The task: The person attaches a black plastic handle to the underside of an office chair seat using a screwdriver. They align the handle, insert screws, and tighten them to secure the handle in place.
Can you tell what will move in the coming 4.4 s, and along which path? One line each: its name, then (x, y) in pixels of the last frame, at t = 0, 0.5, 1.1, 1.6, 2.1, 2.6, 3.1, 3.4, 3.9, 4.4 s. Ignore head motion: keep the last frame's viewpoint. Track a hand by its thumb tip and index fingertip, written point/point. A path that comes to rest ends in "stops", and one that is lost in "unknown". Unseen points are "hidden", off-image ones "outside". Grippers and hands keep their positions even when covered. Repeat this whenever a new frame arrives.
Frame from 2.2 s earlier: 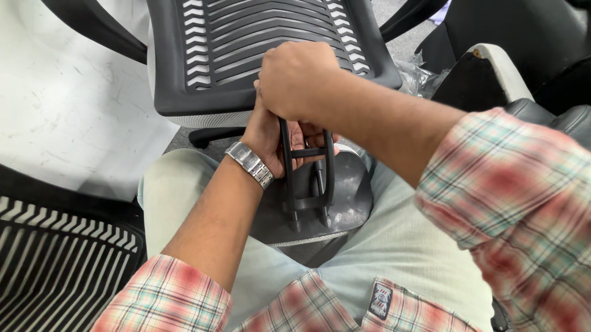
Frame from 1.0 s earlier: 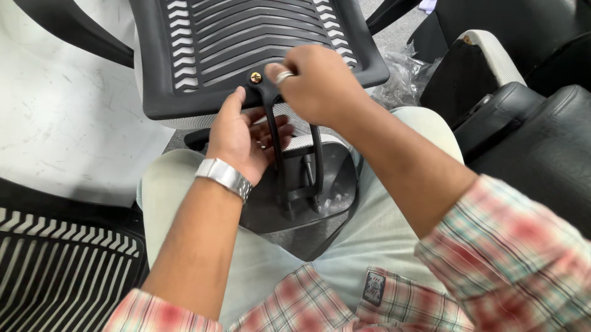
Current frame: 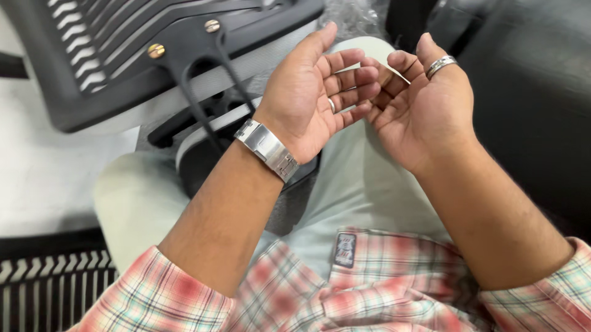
black-handled screwdriver: hidden (472, 195) (472, 195) (459, 177) (511, 152) (436, 127) (297, 119) (277, 108) (253, 117) (272, 152)
left hand: (326, 25)/(361, 56) (467, 38)/(477, 84) (449, 11)/(431, 55) (465, 12)/(436, 65) (455, 47)/(441, 68) (381, 30)/(397, 44) (231, 54)/(257, 64) (181, 75)/(209, 91) (186, 78)/(205, 98) (195, 82)/(209, 95)
right hand: (432, 40)/(398, 62) (565, 80)/(520, 98) (461, 172)/(478, 163) (446, 192)/(456, 174) (484, 130)/(462, 144) (412, 114)/(403, 129) (319, 142)/(300, 112) (309, 125)/(300, 78) (282, 124)/(279, 88) (290, 150)/(282, 116)

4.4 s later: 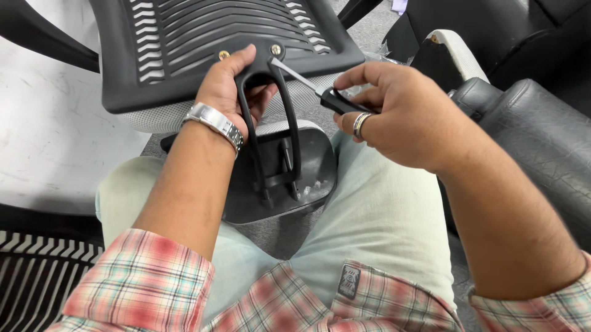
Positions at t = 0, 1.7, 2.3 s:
black-handled screwdriver: (337, 101) (237, 26) (224, 40)
left hand: (251, 46)/(260, 65) (240, 54)/(241, 61) (243, 60)/(243, 63)
right hand: (340, 122)/(337, 89) (273, 27)/outside (267, 31)/(246, 18)

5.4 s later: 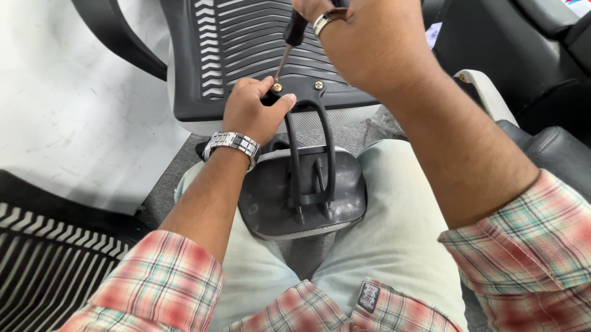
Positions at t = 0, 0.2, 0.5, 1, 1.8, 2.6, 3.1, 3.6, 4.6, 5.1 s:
black-handled screwdriver: hidden (293, 37) (290, 41) (284, 51) (290, 57) (285, 49) (292, 57) (284, 51) (285, 52) (288, 38)
brass screw: (277, 88) (277, 88) (278, 89) (279, 91) (286, 94) (288, 98) (295, 99) (294, 96) (302, 109) (301, 109)
left hand: (292, 99)/(269, 80) (294, 101)/(270, 82) (293, 102)/(269, 83) (293, 102)/(269, 83) (283, 96)/(273, 84) (291, 77)/(287, 73) (297, 73)/(290, 74) (293, 73)/(287, 73) (298, 73)/(301, 64) (299, 78)/(298, 69)

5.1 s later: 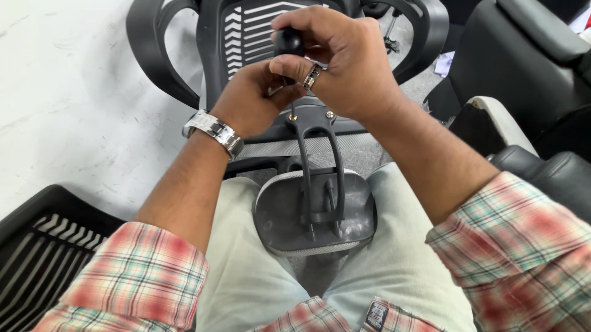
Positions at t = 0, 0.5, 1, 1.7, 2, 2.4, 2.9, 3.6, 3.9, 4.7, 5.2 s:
black-handled screwdriver: (289, 53) (302, 47) (301, 50) (292, 51) (294, 49) (294, 50) (284, 46) (274, 60) (282, 47) (289, 44) (275, 54)
left hand: (301, 90)/(300, 82) (304, 89)/(305, 83) (303, 93)/(302, 84) (306, 90)/(302, 85) (304, 91)/(302, 86) (303, 90)/(299, 86) (293, 93)/(292, 92) (293, 98)/(295, 87) (291, 94)/(297, 85) (300, 86)/(301, 67) (298, 91)/(297, 80)
right hand: (271, 61)/(279, 25) (291, 58)/(288, 27) (272, 57)/(310, 23) (280, 53)/(276, 8) (272, 49)/(292, 14) (279, 58)/(275, 20) (255, 53)/(284, 19) (265, 76)/(277, 43) (257, 54)/(294, 29) (256, 47)/(286, 6) (271, 67)/(263, 30)

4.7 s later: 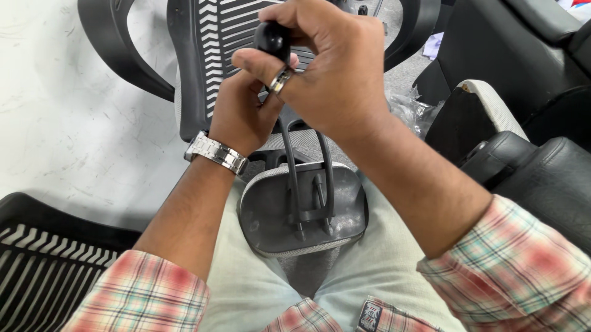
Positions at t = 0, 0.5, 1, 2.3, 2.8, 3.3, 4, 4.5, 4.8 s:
black-handled screwdriver: (273, 46) (260, 57) (259, 49) (254, 52) (252, 59) (255, 65) (265, 53) (250, 58) (257, 56)
left hand: (288, 87)/(288, 68) (286, 93)/(285, 81) (282, 89)/(293, 67) (286, 84)/(274, 83) (286, 94)/(293, 81) (283, 94)/(285, 84) (293, 85)/(295, 75) (288, 81)/(288, 80) (295, 85)/(294, 76)
right hand: (236, 52)/(266, 8) (254, 73)/(242, 34) (238, 61)/(270, 22) (270, 71)/(236, 30) (236, 85)/(248, 30) (266, 91)/(237, 43) (239, 76)/(261, 24) (245, 82)/(240, 31) (223, 74)/(256, 26)

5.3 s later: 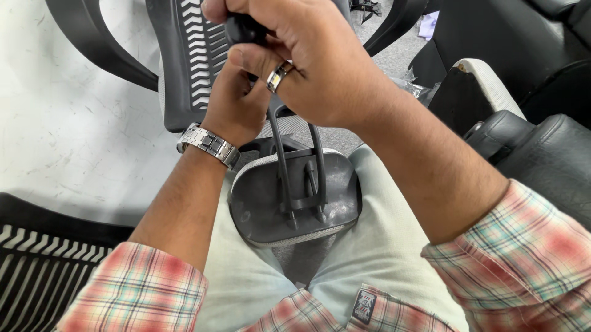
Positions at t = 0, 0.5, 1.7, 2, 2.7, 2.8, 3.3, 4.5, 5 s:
black-handled screwdriver: (246, 33) (228, 31) (231, 48) (221, 45) (232, 30) (227, 31) (227, 31) hidden hidden
left hand: (273, 72)/(274, 67) (270, 54)/(266, 45) (258, 56)/(260, 60) (265, 61)/(260, 49) (247, 100)/(240, 93) (251, 105)/(240, 113) (271, 99)/(286, 116) (284, 103)/(289, 115) (275, 92)/(273, 103)
right hand: (247, 55)/(229, 18) (194, 51)/(217, 1) (201, 63)/(220, 12) (200, 71)/(211, 17) (215, 39)/(219, 43) (208, 41)/(218, 41) (205, 41)/(216, 40) unknown

